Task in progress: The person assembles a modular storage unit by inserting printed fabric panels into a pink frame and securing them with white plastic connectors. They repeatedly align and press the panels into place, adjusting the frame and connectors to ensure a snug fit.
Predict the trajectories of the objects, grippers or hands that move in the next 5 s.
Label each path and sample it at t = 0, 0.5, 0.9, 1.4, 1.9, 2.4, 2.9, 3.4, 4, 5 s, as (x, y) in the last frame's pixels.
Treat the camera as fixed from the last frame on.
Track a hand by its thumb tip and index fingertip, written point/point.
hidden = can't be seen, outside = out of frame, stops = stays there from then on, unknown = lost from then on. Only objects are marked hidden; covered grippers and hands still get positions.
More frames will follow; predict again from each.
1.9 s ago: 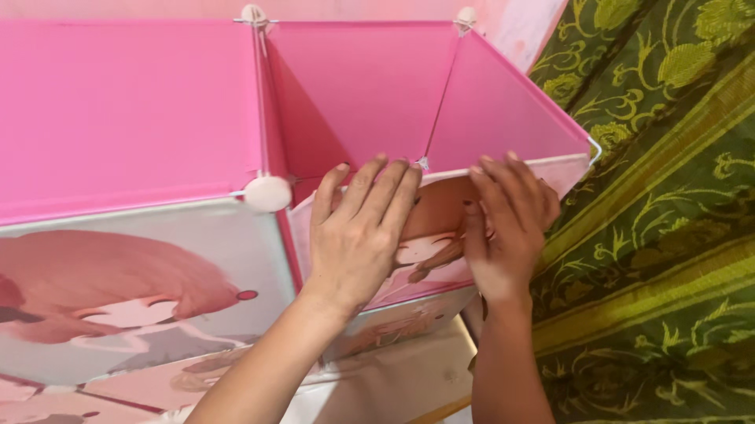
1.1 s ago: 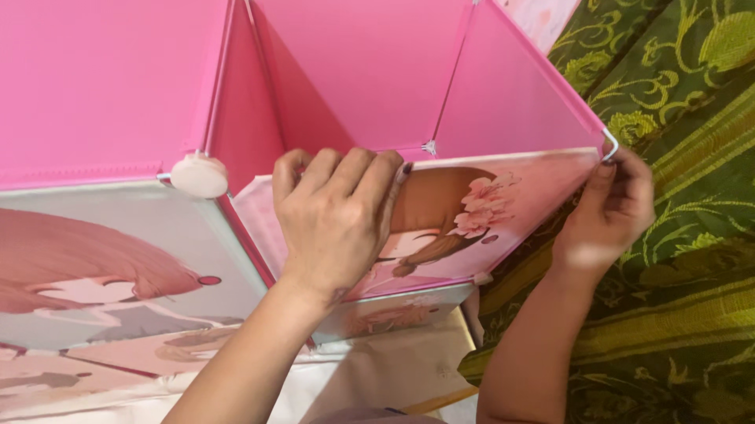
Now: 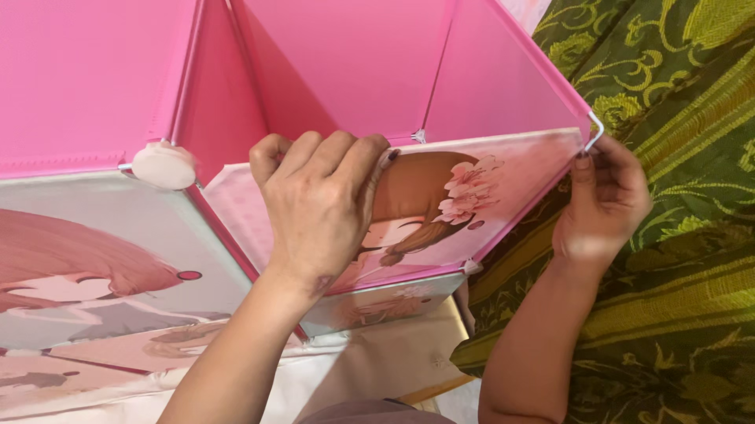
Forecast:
pink door panel with brown-haired girl print: (399, 214) (402, 215) (401, 214) (400, 216) (397, 220) (394, 220) (389, 227) (394, 236) (396, 240) (395, 244)
left hand: (383, 150)/(378, 151) (386, 152)/(381, 151) (385, 152)/(380, 153) (384, 158)/(379, 146) (382, 157)/(380, 149) (378, 158)/(375, 153) (361, 182)/(379, 137) (360, 186)/(381, 137) (363, 215)/(382, 169) (388, 331)/(402, 306)
right hand: (576, 155)/(599, 139) (579, 158)/(596, 136) (583, 161)/(598, 140) (578, 162)/(590, 146) (580, 161)/(587, 158) (574, 166)/(588, 156) (521, 215)/(554, 192) (464, 219)/(496, 178) (425, 194)/(471, 148) (363, 385)/(364, 324)

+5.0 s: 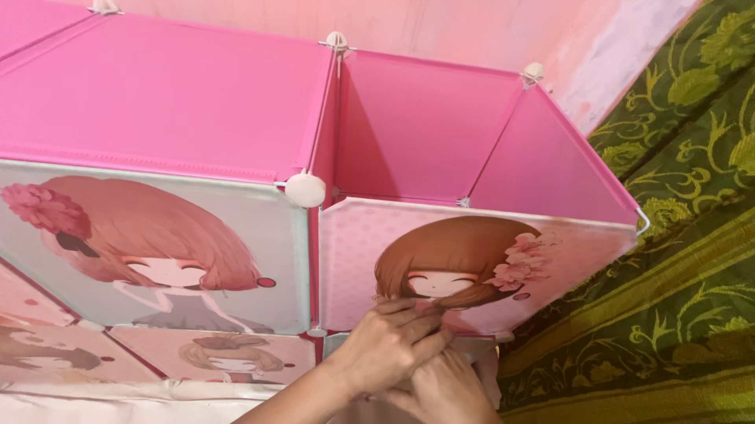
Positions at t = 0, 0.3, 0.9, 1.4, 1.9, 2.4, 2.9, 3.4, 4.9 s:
left hand: (426, 351)/(443, 330) (428, 393)/(445, 358) (454, 409)/(476, 393) (430, 399)/(458, 391) (403, 407)/(434, 387) (416, 393)/(449, 366) (454, 370)/(487, 339) (333, 198)/(339, 168) (350, 195)/(355, 190)
right hand: (387, 405)/(396, 347) (394, 397)/(407, 373) (410, 375)/(424, 347) (398, 393)/(412, 362) (363, 405)/(366, 367) (365, 414)/(368, 357) (411, 400)/(407, 384) (644, 266)/(654, 253) (585, 266)/(602, 260)

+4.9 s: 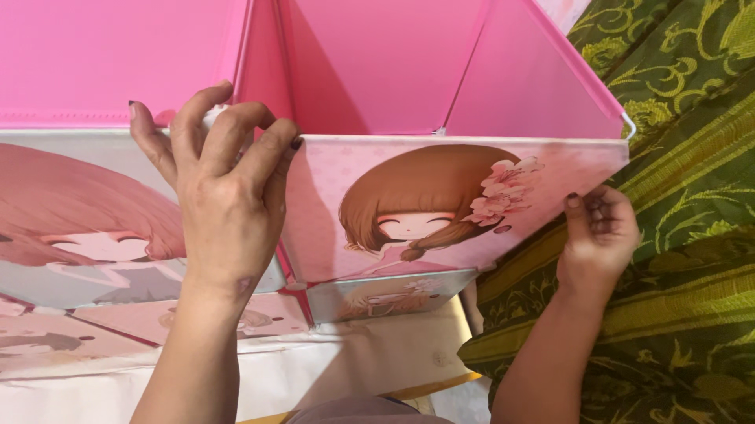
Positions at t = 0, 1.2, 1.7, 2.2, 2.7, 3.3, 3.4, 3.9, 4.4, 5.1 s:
pink door panel with brown-haired girl print: (431, 208) (439, 234) (443, 257) (432, 290) (426, 294) (415, 338) (414, 342) (424, 342) (444, 285) (430, 229)
left hand: (289, 148)/(293, 142) (303, 149)/(296, 147) (302, 149)/(298, 154) (292, 149)/(288, 169) (297, 156)/(296, 158) (315, 190)/(319, 181) (317, 189)/(319, 182) (323, 187)/(320, 178) (327, 167)/(322, 161) (317, 152)/(304, 145)
right hand: (571, 199)/(589, 190) (624, 273)/(623, 263) (550, 282)/(593, 241) (535, 331)/(564, 307) (629, 367)/(643, 350) (528, 417)/(534, 381) (490, 408)/(493, 371) outside (555, 327)/(606, 312) (548, 215)/(616, 190)

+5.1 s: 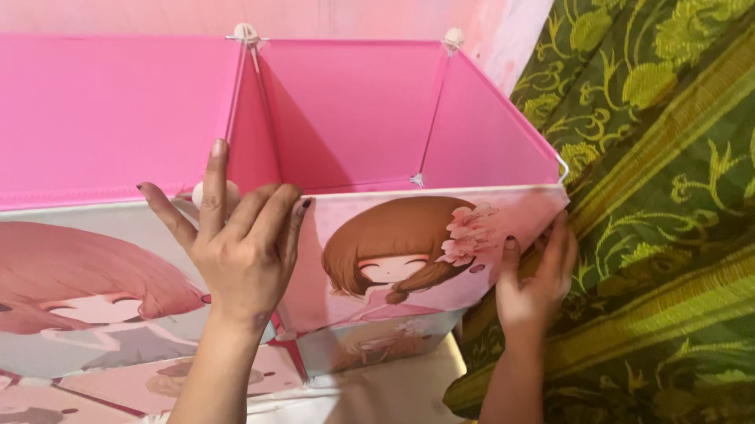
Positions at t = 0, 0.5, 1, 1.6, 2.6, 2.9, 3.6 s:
right hand: (510, 240)/(563, 214) (519, 230)/(557, 203) (526, 225)/(552, 201) (535, 224)/(547, 215) (535, 226)/(546, 223) (537, 225)/(547, 222) (529, 240)/(542, 228)

